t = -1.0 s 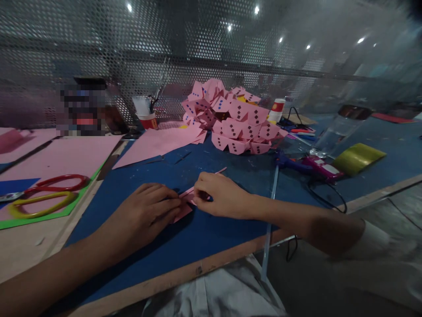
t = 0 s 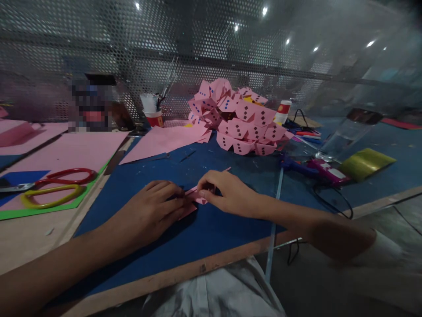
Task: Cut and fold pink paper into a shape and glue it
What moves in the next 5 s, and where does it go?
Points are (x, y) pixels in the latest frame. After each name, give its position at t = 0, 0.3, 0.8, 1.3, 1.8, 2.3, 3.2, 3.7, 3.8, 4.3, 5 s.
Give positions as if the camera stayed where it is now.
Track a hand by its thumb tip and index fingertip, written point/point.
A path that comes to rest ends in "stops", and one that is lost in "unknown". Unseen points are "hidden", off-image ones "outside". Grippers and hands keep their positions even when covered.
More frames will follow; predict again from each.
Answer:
left hand: (187, 208)/(192, 208) (187, 209)/(194, 207) (187, 209)/(193, 208) (186, 208)/(192, 208) (183, 207)/(190, 208) (183, 207)/(191, 208) (180, 205)/(187, 207) (179, 206)/(189, 207) (179, 206)/(190, 207) (178, 200)/(185, 196) (179, 201)/(185, 198)
right hand: (202, 193)/(200, 192) (207, 195)/(197, 201) (206, 197)/(199, 202) (204, 200)/(196, 201) (206, 201)/(198, 202) (210, 200)/(198, 202) (208, 200)/(196, 201) (208, 200)/(195, 200) (207, 200)/(195, 200) stops

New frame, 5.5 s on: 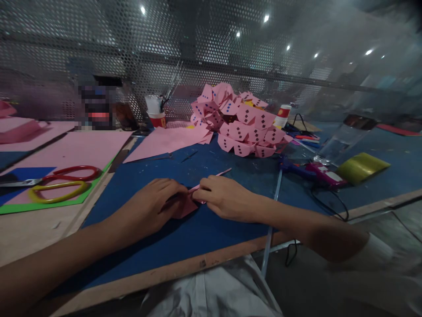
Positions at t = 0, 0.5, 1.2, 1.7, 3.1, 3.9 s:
folded pink paper piece: (193, 195) (194, 195) (196, 195) (196, 197) (202, 199) (200, 201)
left hand: (179, 200)/(187, 197) (179, 199)/(187, 200) (179, 200)/(187, 204) (187, 213)/(188, 204) (181, 203)/(187, 204) (185, 203)/(185, 207)
right hand: (205, 200)/(196, 199) (208, 201)/(198, 202) (211, 197)/(204, 201) (211, 190)/(200, 190) (207, 190)/(202, 191) (201, 195)/(199, 198)

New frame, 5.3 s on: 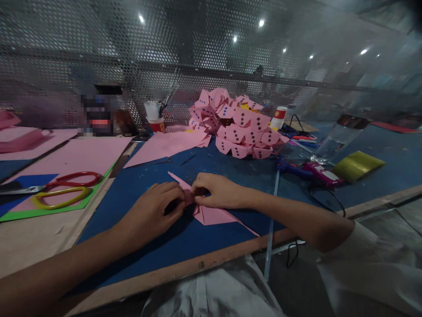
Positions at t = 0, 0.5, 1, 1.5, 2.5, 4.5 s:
left hand: (184, 201)/(183, 206) (183, 205)/(191, 205) (178, 207)/(187, 208) stops

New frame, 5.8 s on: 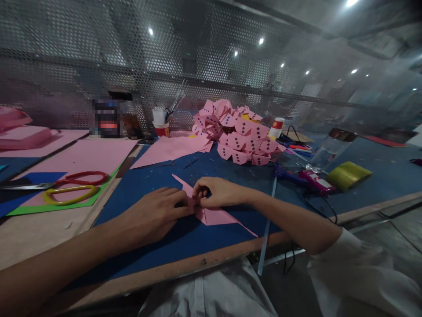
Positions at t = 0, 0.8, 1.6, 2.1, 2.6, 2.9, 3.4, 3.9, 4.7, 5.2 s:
folded pink paper piece: (200, 206) (200, 206) (200, 205) (200, 204) (201, 203) (200, 203) (198, 203) (198, 199) (196, 178) (194, 174)
left hand: (181, 211)/(195, 215) (180, 212)/(196, 215) (174, 207)/(189, 209) (175, 207)/(192, 207) (175, 206)/(194, 206) (180, 197)/(191, 195) (177, 193)/(190, 193) (180, 187)/(184, 190) (182, 180)/(188, 170) (178, 180)/(186, 175)
right hand: (204, 204)/(195, 199) (203, 206)/(196, 199) (199, 213)/(196, 200) (205, 194)/(199, 192) (203, 193)/(201, 196) (204, 194)/(199, 194) (200, 197)/(197, 195) (200, 191)/(200, 193) (203, 175)/(199, 175) (205, 170)/(201, 171)

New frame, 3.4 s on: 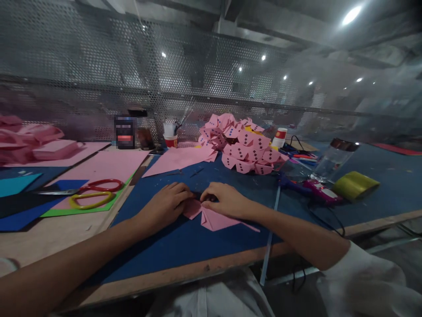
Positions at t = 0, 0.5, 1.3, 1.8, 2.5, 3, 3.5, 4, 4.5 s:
folded pink paper piece: (202, 210) (202, 207) (200, 186) (199, 183) (196, 186) (193, 185) (193, 185) (186, 193) (193, 196)
left hand: (183, 200)/(195, 200) (186, 195)/(190, 198) (188, 188)/(193, 178) (184, 188)/(192, 183) (182, 178)/(183, 182) (181, 175)/(180, 182) (179, 174)/(179, 179) (181, 198)/(194, 192) (188, 207)/(195, 208)
right hand: (204, 204)/(201, 203) (205, 199)/(204, 201) (207, 183)/(204, 184) (209, 179)/(206, 179) (210, 182)/(208, 185) (210, 182)/(209, 185) (210, 183)/(209, 185) (211, 181)/(205, 175) (205, 192)/(195, 184)

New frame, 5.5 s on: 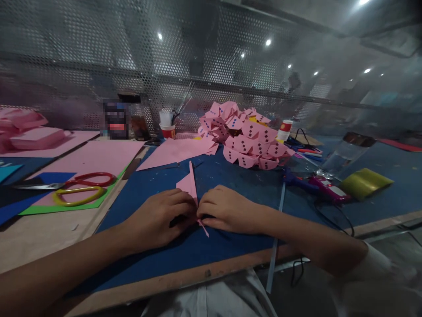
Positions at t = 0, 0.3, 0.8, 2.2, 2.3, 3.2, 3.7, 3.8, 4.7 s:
left hand: (194, 218)/(197, 219) (194, 220)/(198, 223) (194, 216)/(199, 220) (194, 214)/(196, 213) (194, 213)/(196, 213) (194, 213)/(201, 210) (193, 213)/(200, 210) (193, 213)/(199, 212) (193, 213)/(196, 214)
right hand: (201, 224)/(199, 218) (201, 222)/(199, 218) (201, 219)/(200, 219) (201, 211)/(202, 211) stops

